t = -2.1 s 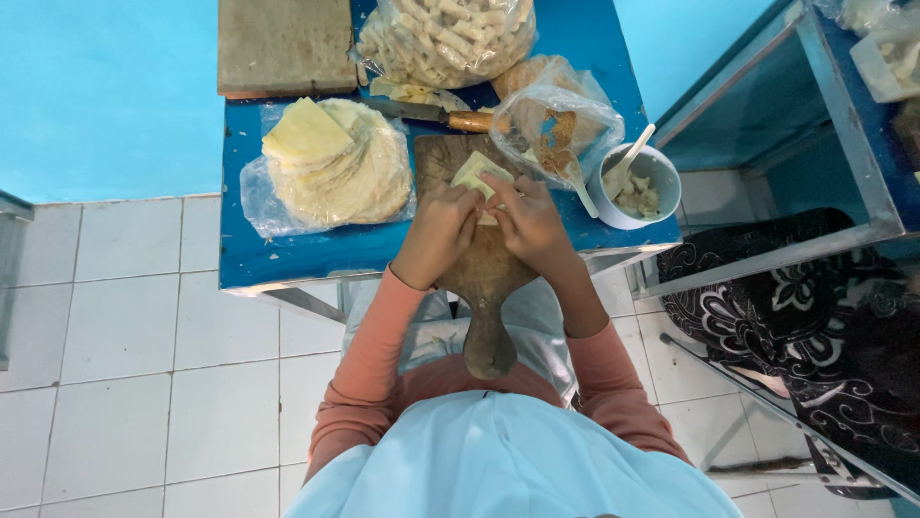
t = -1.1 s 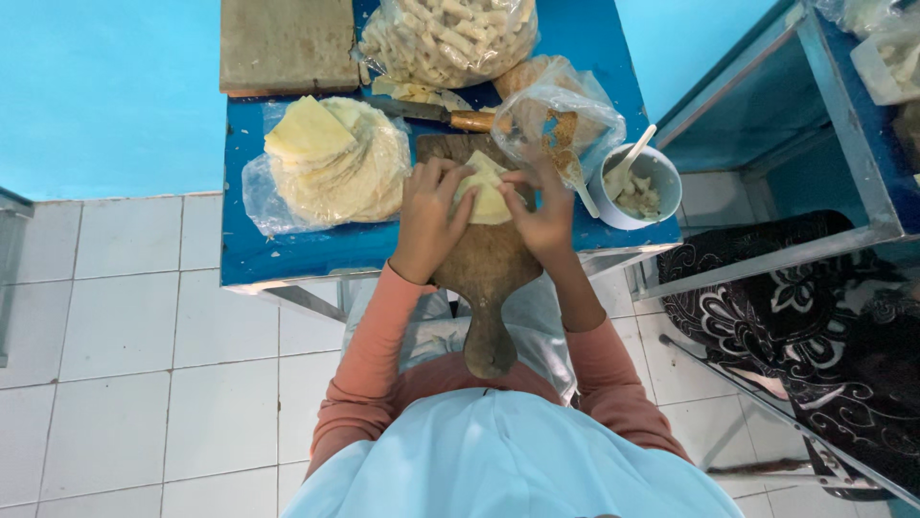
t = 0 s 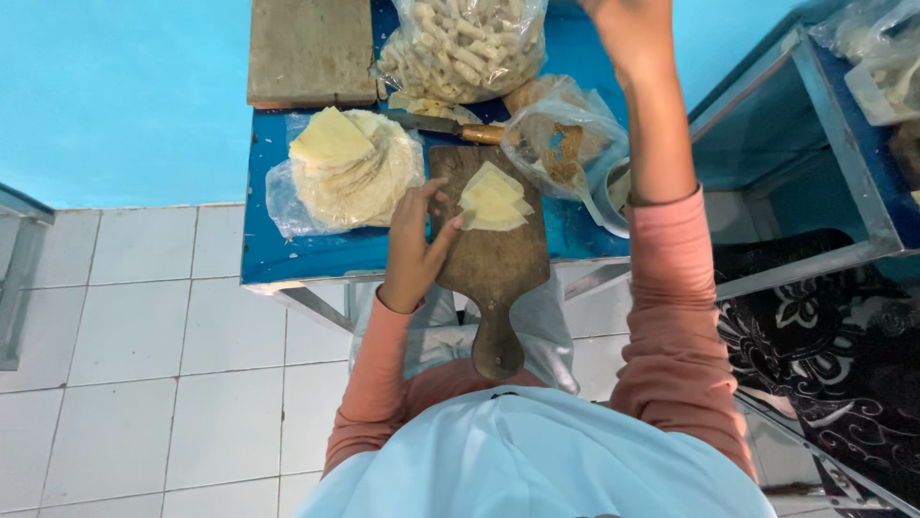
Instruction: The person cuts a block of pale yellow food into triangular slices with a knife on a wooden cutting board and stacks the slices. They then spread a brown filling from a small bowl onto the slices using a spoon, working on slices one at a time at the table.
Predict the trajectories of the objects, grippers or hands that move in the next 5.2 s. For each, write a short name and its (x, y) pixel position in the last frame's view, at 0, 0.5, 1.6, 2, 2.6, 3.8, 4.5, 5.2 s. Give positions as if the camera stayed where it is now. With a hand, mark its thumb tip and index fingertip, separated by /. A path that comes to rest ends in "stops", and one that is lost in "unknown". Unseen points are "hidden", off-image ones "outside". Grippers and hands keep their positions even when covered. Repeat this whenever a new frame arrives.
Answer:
pale yellow triangular wrapper: (496, 220) (496, 220) (490, 227) stops
small white plastic spoon: (585, 191) hidden (570, 169) (564, 166) (563, 165) (490, 229) (577, 171) (562, 170)
left hand: (459, 218)/(444, 182) (477, 226)/(455, 208) (469, 231)/(462, 204) (470, 232)/(462, 207) (462, 240)/(459, 216) (455, 232)/(447, 212) (468, 240)/(464, 233) (469, 244)/(467, 236)
right hand: (567, 4)/outside (583, 187)/(583, 151) (581, 151)/(597, 119) (569, 181)/(585, 140) (577, 174)/(578, 135) (532, 243)/(536, 233) (595, 190)/(614, 162) (492, 238)/(503, 196)

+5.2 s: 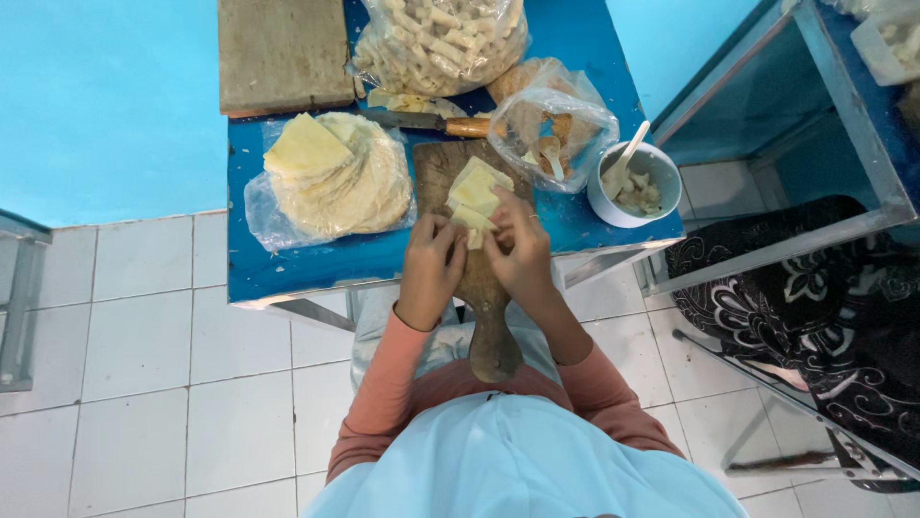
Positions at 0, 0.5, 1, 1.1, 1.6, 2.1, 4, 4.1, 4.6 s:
small white plastic spoon: (553, 158) (553, 158) (553, 158) (553, 158) (553, 158) (553, 158) (553, 158) (553, 158) (562, 136)
left hand: (463, 240)/(460, 232) (467, 245)/(465, 233) (461, 244)/(463, 235) (459, 247)/(463, 238) (458, 247)/(460, 235) (456, 232)/(457, 227) (464, 214)/(440, 181) (463, 213)/(440, 185) (470, 208)/(455, 200)
right hand: (486, 232)/(494, 189) (484, 250)/(473, 207) (479, 246)/(475, 208) (480, 245)/(474, 208) (477, 244)/(466, 204) (475, 230)/(461, 192) outside (568, 52)/(578, 18) (578, 139)/(578, 105)

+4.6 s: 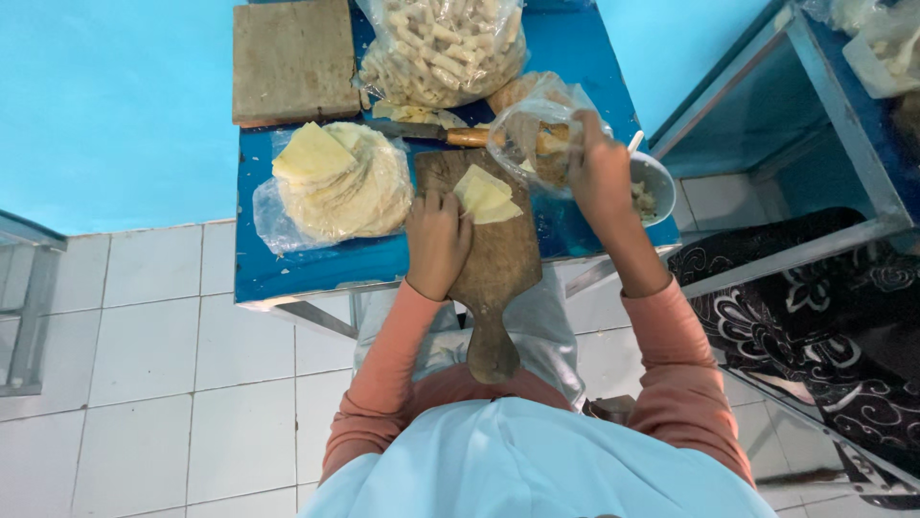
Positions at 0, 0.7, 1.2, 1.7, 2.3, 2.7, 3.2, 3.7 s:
pale yellow triangular wrapper: (493, 210) (491, 211) (469, 238) stops
small white plastic spoon: (561, 145) (572, 152) (537, 201) (493, 229) (490, 231) (549, 188) (550, 166) (550, 166)
left hand: (471, 216)/(457, 207) (462, 210)/(454, 184) (447, 249)/(440, 223) (452, 249)/(467, 231) (450, 251)/(459, 237) (451, 246)/(449, 222) (451, 251)/(459, 240) (465, 245)/(465, 231)
right hand: (577, 149)/(576, 116) (606, 147)/(615, 121) (578, 199)/(586, 172) (529, 229)/(535, 210) (531, 229)/(538, 211) (590, 197)/(605, 181) (517, 223)/(535, 187) (487, 237)/(497, 196)

